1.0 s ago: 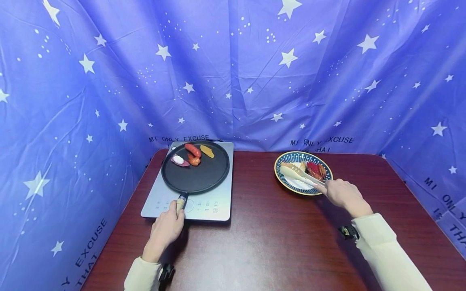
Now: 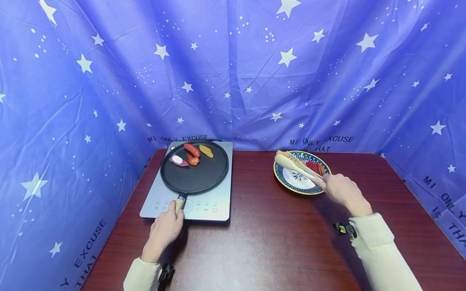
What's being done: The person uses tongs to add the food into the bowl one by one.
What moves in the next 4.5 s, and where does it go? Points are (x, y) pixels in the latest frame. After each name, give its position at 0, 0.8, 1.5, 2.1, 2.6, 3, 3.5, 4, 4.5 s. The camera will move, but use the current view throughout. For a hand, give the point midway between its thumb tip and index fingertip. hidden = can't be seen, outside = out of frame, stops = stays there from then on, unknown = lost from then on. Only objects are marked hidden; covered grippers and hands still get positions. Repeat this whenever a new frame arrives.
cream-tipped metal tongs: (301, 170) (273, 161) (242, 168) (229, 176) (224, 178) (222, 179) (220, 180) (214, 183) (210, 183)
golden breaded chicken piece: (285, 156) (255, 149) (222, 158) (210, 167) (206, 169) (203, 170) (201, 171) (195, 174) (192, 174)
right hand: (326, 184) (299, 175) (268, 180) (252, 187) (247, 189) (245, 189) (243, 190) (238, 192) (234, 194)

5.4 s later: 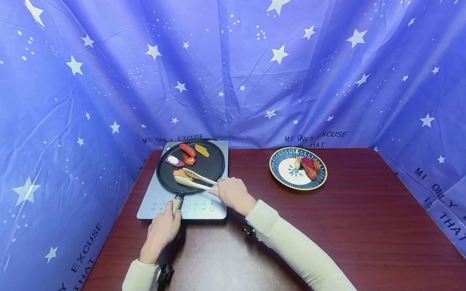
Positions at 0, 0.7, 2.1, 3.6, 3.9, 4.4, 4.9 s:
cream-tipped metal tongs: (199, 182) (195, 180) (190, 178) (227, 165) (245, 164) (270, 166) (289, 167)
right hand: (222, 192) (217, 187) (211, 187) (250, 177) (269, 179) (292, 181) (311, 182)

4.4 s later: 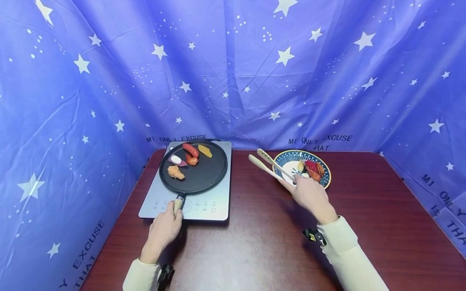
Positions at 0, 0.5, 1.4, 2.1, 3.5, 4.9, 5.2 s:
cream-tipped metal tongs: (273, 168) (292, 170) (320, 179) (329, 184) (321, 186) (315, 184) (314, 185)
reddish-brown roasted drumstick: (314, 175) hidden hidden hidden (306, 176) (294, 176) (294, 177)
right hand: (295, 184) (314, 185) (343, 198) (352, 203) (345, 203) (339, 201) (339, 198)

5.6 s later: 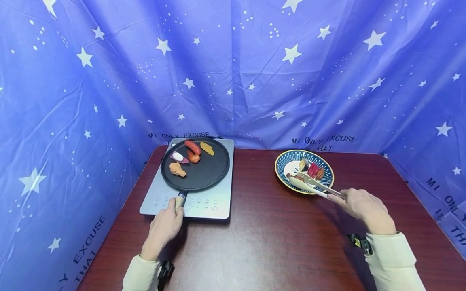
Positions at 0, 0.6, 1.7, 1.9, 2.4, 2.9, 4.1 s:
cream-tipped metal tongs: (317, 187) (317, 187) (316, 178) (315, 176) (315, 174) (315, 172) (310, 171)
reddish-brown roasted drumstick: (296, 178) (296, 177) (295, 164) (294, 163) (294, 162) (294, 160) (288, 158)
right hand: (340, 200) (343, 205) (342, 197) (341, 196) (340, 194) (340, 192) (337, 190)

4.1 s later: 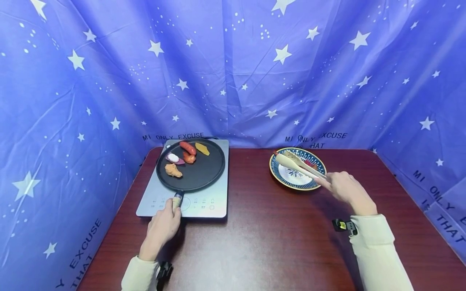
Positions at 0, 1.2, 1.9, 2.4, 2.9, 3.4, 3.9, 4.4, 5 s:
cream-tipped metal tongs: (304, 167) (244, 159) (224, 165) (225, 167) (223, 165) (222, 163) (220, 161) (218, 159) (216, 156)
reddish-brown roasted drumstick: (282, 156) (221, 153) (202, 159) (207, 159) (206, 156) (206, 153) (206, 152) (205, 150) (203, 147)
right hand: (329, 185) (270, 171) (246, 177) (245, 180) (243, 179) (240, 176) (238, 174) (237, 174) (235, 170)

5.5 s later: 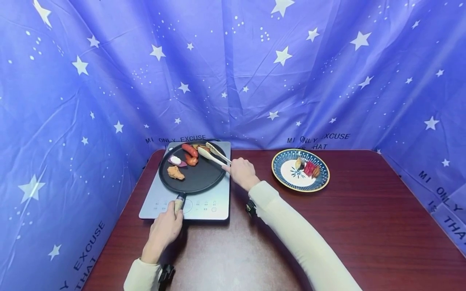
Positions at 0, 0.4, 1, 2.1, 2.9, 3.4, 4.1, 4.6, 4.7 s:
cream-tipped metal tongs: (216, 156) (216, 156) (220, 158) (288, 166) (326, 175) (327, 176) (324, 176) (336, 179) (337, 179)
right hand: (234, 170) (234, 169) (240, 170) (310, 179) (349, 193) (352, 193) (350, 193) (359, 195) (361, 196)

